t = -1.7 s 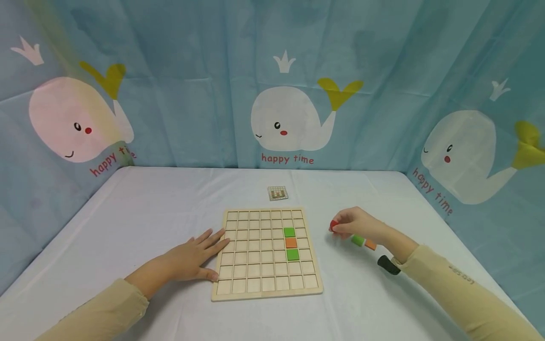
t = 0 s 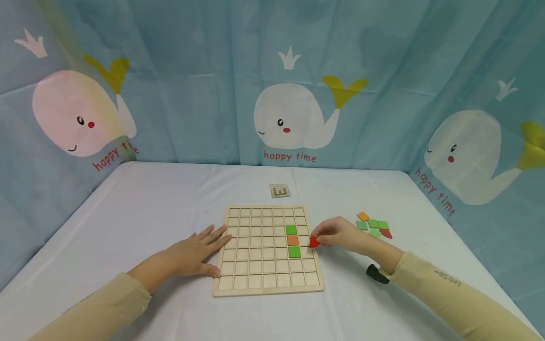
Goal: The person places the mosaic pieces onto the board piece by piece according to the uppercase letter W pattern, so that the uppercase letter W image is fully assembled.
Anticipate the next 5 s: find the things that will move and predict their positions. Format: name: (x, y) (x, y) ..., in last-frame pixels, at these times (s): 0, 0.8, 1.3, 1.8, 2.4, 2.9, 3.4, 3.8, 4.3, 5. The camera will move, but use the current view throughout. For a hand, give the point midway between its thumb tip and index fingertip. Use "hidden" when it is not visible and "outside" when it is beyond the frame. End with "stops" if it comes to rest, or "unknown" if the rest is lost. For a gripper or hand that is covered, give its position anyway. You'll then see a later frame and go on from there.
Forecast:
red quarter-circle tile: (313, 242) (303, 258) (298, 264) stops
right hand: (309, 242) (298, 257) (293, 262) (293, 265) (292, 265) (301, 250) (323, 227) (338, 217) (356, 213) (375, 214)

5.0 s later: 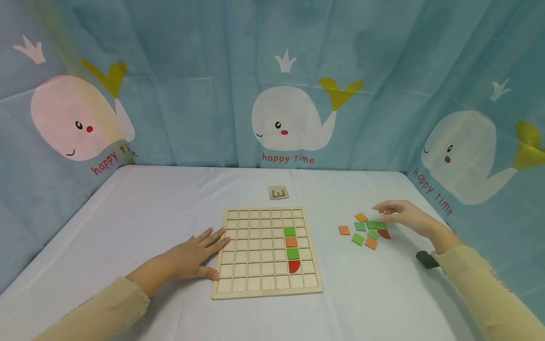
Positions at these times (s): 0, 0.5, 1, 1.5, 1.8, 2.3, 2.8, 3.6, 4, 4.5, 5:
bright green square tile: (381, 225) (381, 225) (381, 226) (384, 226) (384, 226) (385, 226) (383, 223) (378, 217) (370, 215) (357, 216) (342, 220)
right hand: (374, 215) (378, 222) (377, 229) (378, 230) (379, 230) (380, 229) (378, 227) (373, 218) (365, 216) (351, 217) (337, 221)

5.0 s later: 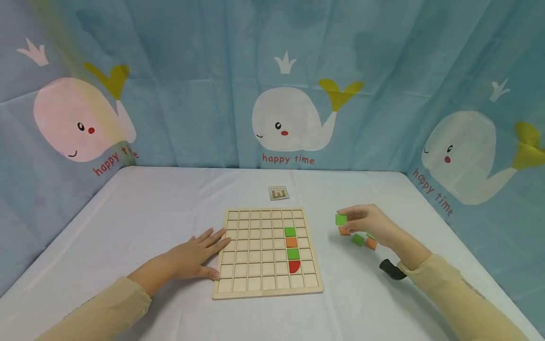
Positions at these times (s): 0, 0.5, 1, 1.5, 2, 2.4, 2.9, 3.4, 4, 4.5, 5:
bright green square tile: (341, 220) (329, 227) (322, 232) (311, 242) (301, 248) (294, 255) (285, 263) (282, 267) stops
right hand: (337, 221) (324, 228) (316, 235) (306, 243) (296, 249) (289, 256) (280, 264) (277, 269) (284, 256) (313, 228) (348, 205)

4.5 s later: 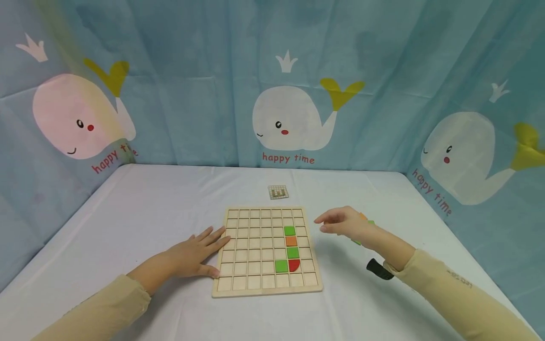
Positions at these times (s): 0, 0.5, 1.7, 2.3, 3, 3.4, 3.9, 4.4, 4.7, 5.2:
orange square tile: (360, 217) (360, 217) (360, 217) (361, 217) (362, 216) (362, 215) (359, 207) (354, 205) (344, 208) (331, 212)
right hand: (313, 227) (348, 205) (358, 212) (357, 218) (360, 220) (361, 218) (357, 210) (350, 204) (342, 206) (328, 210)

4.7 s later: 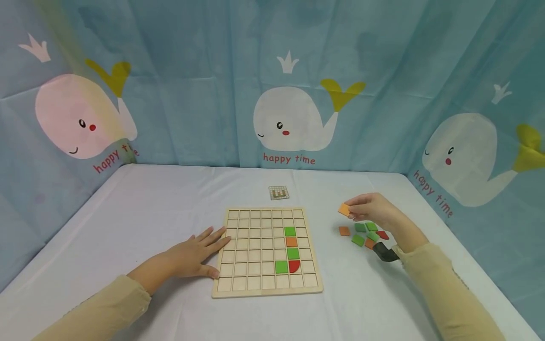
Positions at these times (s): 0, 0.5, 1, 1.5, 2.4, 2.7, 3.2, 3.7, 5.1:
orange square tile: (345, 209) (332, 213) (319, 219) (304, 225) (280, 241) (275, 240) (268, 242) stops
right hand: (343, 207) (329, 211) (317, 216) (300, 223) (277, 237) (271, 237) (262, 240) (262, 243) (307, 218)

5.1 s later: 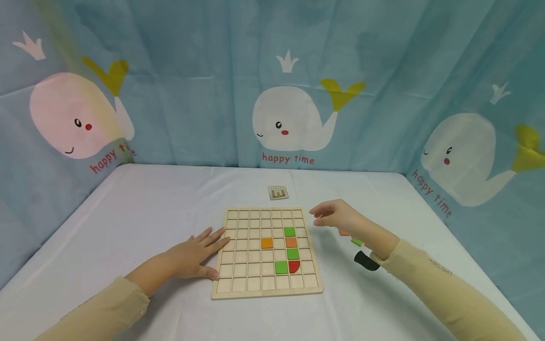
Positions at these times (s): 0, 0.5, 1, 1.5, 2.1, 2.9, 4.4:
pale green square tile: (360, 227) (360, 227) (360, 227) (360, 227) (360, 227) (362, 227) (339, 219)
right hand: (307, 218) (335, 216) (351, 217) (355, 223) (354, 229) (359, 226) (334, 216)

